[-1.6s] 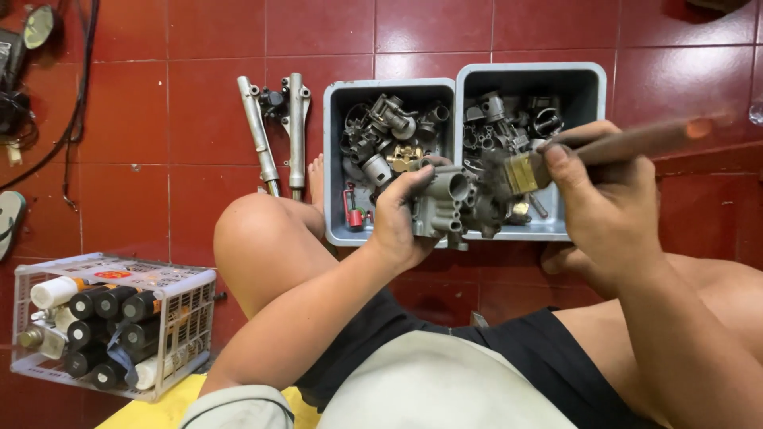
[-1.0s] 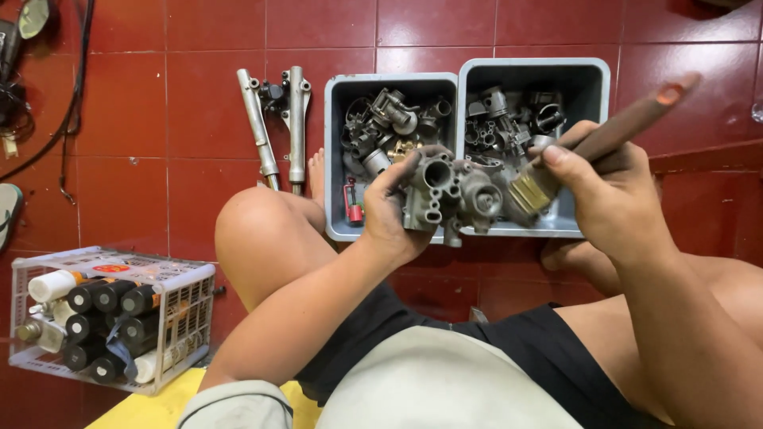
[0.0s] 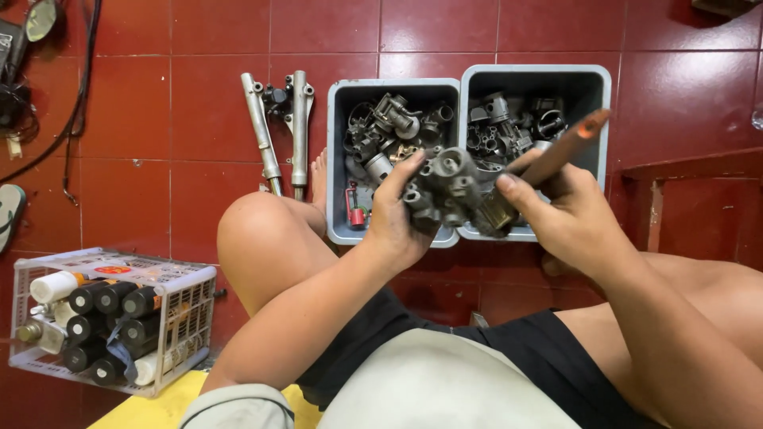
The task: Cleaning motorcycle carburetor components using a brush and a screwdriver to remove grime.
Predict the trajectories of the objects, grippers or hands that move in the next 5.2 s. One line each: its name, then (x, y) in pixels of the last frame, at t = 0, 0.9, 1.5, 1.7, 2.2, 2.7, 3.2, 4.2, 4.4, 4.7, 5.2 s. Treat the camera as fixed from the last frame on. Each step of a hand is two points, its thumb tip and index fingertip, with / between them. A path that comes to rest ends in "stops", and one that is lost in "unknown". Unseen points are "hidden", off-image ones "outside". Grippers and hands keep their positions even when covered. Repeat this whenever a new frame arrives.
grey metal carburetor body: (446, 188) (466, 194) (452, 202) (454, 201) (461, 212) (471, 196) (472, 204) (481, 204) (484, 211) (483, 205) (478, 195)
wooden-handled paintbrush: (542, 170) (523, 181) (563, 190) (550, 219) (569, 205) (602, 184) (615, 187) (613, 175) (577, 177) (612, 153) (614, 157)
left hand: (418, 153)/(441, 161) (463, 166)/(455, 147) (427, 163)/(453, 170) (428, 168)/(447, 181) (446, 181)/(472, 184) (458, 178)/(474, 164) (474, 210)/(480, 176) (487, 228)/(497, 165) (493, 230)/(504, 171) (487, 222)/(498, 165) (472, 202)/(460, 137)
right hand: (503, 179)/(504, 188) (507, 189)/(497, 208) (495, 202)/(499, 181) (488, 242)/(484, 224) (507, 200)/(509, 190) (521, 191)/(524, 182) (532, 185)/(536, 179) (537, 173)/(560, 164) (527, 195)/(546, 200) (555, 159)/(567, 155) (550, 171)/(557, 162)

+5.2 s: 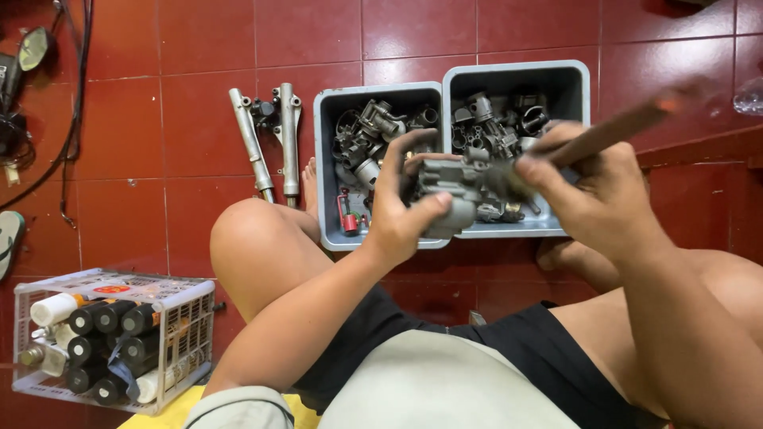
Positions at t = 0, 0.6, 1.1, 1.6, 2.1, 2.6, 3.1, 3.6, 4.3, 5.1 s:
grey metal carburetor body: (454, 191) (437, 197) (447, 210) (444, 198) (447, 195) (453, 199) (452, 197) (447, 190) (439, 198) (442, 197)
wooden-handled paintbrush: (584, 145) (571, 203) (580, 245) (610, 181) (584, 166) (572, 222) (562, 221) (592, 185) (573, 179) (572, 189)
left hand: (448, 197)/(434, 136) (407, 167)/(444, 156) (414, 175)/(456, 168) (416, 155)/(460, 154) (417, 157)/(458, 154) (421, 161)/(460, 159) (421, 163)/(457, 158) (415, 154)/(453, 148) (408, 166)/(445, 157) (430, 181)/(446, 147)
right hand: (525, 163)/(531, 154) (495, 188)/(505, 191) (488, 244)/(495, 237) (535, 157)/(530, 196) (535, 134)/(551, 164) (482, 219)/(502, 229) (480, 225)/(496, 212) (515, 168)/(519, 207) (506, 156)/(525, 181) (487, 187)/(506, 181)

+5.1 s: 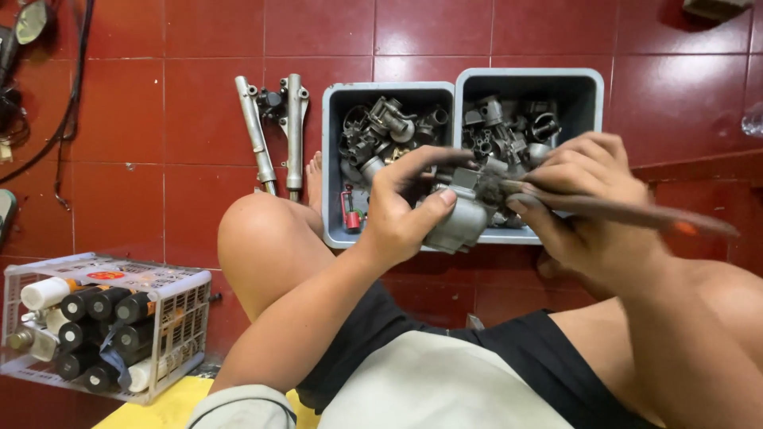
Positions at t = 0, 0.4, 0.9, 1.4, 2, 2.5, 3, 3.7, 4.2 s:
grey metal carburetor body: (463, 207) (468, 209) (453, 196) (452, 192) (456, 167) (471, 173) (455, 184) (452, 191) (446, 192)
wooden-handled paintbrush: (596, 207) (614, 198) (553, 218) (562, 190) (525, 166) (538, 177) (525, 176) (583, 193) (584, 176)
left hand: (452, 191)/(469, 156) (457, 192)/(465, 155) (433, 164)/(458, 155) (428, 161)/(455, 157) (431, 140)/(450, 139) (435, 135)/(445, 144) (424, 137)/(471, 163) (421, 143)/(472, 168) (409, 149)/(454, 165)
right hand: (507, 200)/(527, 195) (530, 194)/(549, 195) (492, 217)/(509, 226) (496, 203)/(510, 207) (494, 168)/(481, 140) (512, 159)/(500, 185) (495, 178)/(494, 173) (514, 190)/(523, 164) (509, 175)/(509, 169)

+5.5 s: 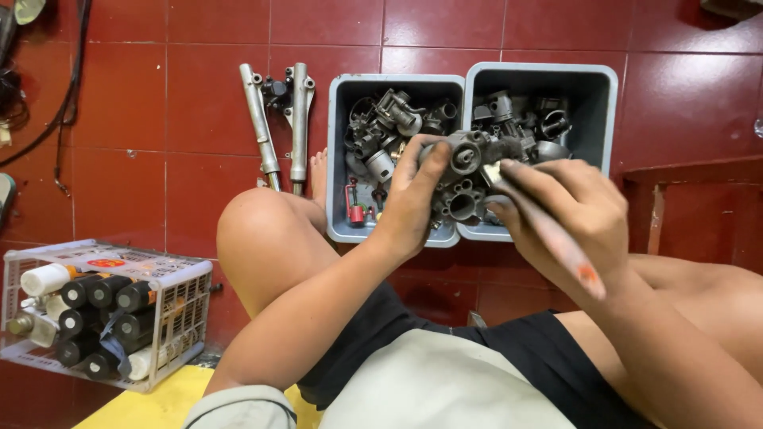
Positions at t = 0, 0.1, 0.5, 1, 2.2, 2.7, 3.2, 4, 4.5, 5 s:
grey metal carburetor body: (460, 174) (465, 180) hidden (463, 202) (515, 180) (478, 179) (436, 176) (434, 177) (504, 169) (586, 168)
wooden-handled paintbrush: (539, 218) (539, 213) (531, 218) (610, 183) (630, 212) (562, 231) (551, 208) (544, 216) (535, 135) (546, 159)
left hand: (446, 146)/(451, 151) (448, 143)/(451, 151) (453, 155)/(448, 150) (444, 140)/(452, 151) (430, 125)/(485, 155) (427, 141)/(458, 148) (410, 138)/(444, 143) (411, 137)/(448, 141) (449, 105)/(450, 99) (523, 123)/(507, 139)
right hand: (494, 195)/(504, 167) (503, 204)/(498, 172) (495, 196)/(507, 168) (563, 168)/(560, 177) (581, 190)/(590, 168) (504, 208)/(519, 199) (512, 189)/(507, 210) (498, 187)/(498, 206) (517, 138)/(505, 136) (516, 151)/(511, 143)

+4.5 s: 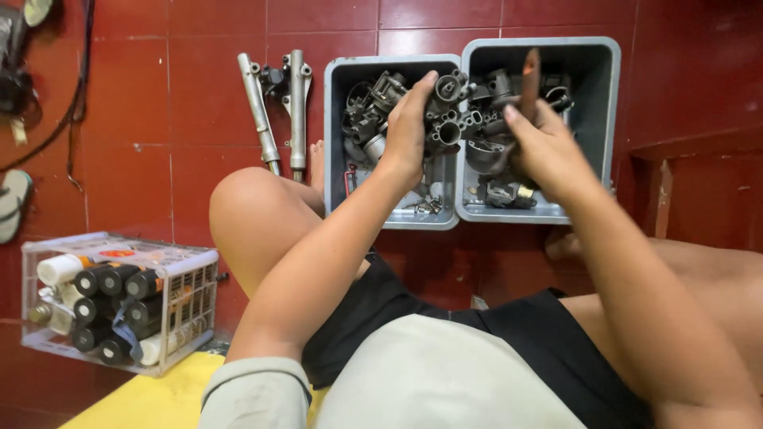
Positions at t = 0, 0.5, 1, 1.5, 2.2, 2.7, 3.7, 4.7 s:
grey metal carburetor body: (457, 113) (646, 102) (583, 100) (498, 167) stops
wooden-handled paintbrush: (526, 107) (541, 135) (547, 166) (539, 161) (484, 140) (533, 44) (588, 143) (573, 176)
gold brake caliper: (405, 138) (405, 138) (405, 138) (409, 144) (420, 154) (386, 113) (428, 123) (453, 137)
left hand: (433, 77)/(439, 75) (514, 96)/(502, 116) (488, 167)/(487, 165) (413, 151)/(407, 165) (426, 154)/(406, 159) (371, 115)/(377, 92) (427, 124)/(424, 117) (449, 141)/(445, 129)
right hand: (506, 110)/(496, 110) (510, 127)/(506, 120) (510, 161)/(536, 159) (507, 177)/(540, 162) (463, 150)/(469, 151) (485, 32)/(493, 51) (527, 128)/(537, 125) (500, 167)/(514, 140)

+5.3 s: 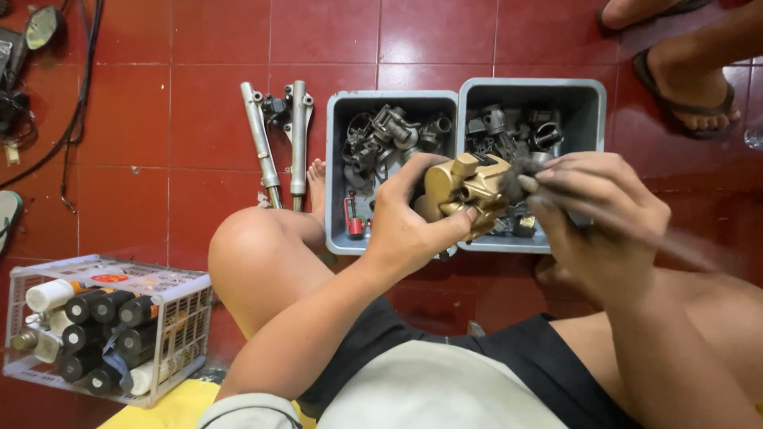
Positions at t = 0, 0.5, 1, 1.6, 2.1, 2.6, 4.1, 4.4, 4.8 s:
wooden-handled paintbrush: (602, 214) (617, 209) (626, 202) (576, 185) (586, 167) (562, 170) (599, 196) (597, 185) (555, 219)
gold brake caliper: (467, 193) (468, 198) (474, 202) (460, 194) (462, 196) (468, 180) (453, 199) (448, 194) (455, 191)
left hand: (470, 215)/(454, 176) (469, 230)/(452, 174) (476, 234)/(452, 180) (449, 186)/(446, 179) (458, 185)/(459, 173) (443, 142)/(459, 155) (445, 168)/(434, 175) (432, 163)/(414, 143) (456, 166)/(435, 179)
right hand: (533, 196)/(541, 183) (554, 183)/(554, 239) (560, 175)/(569, 183) (532, 168)/(535, 178) (538, 172)/(553, 160) (543, 163)/(505, 169) (503, 199)/(519, 182) (496, 191)/(519, 179) (472, 207)/(495, 199)

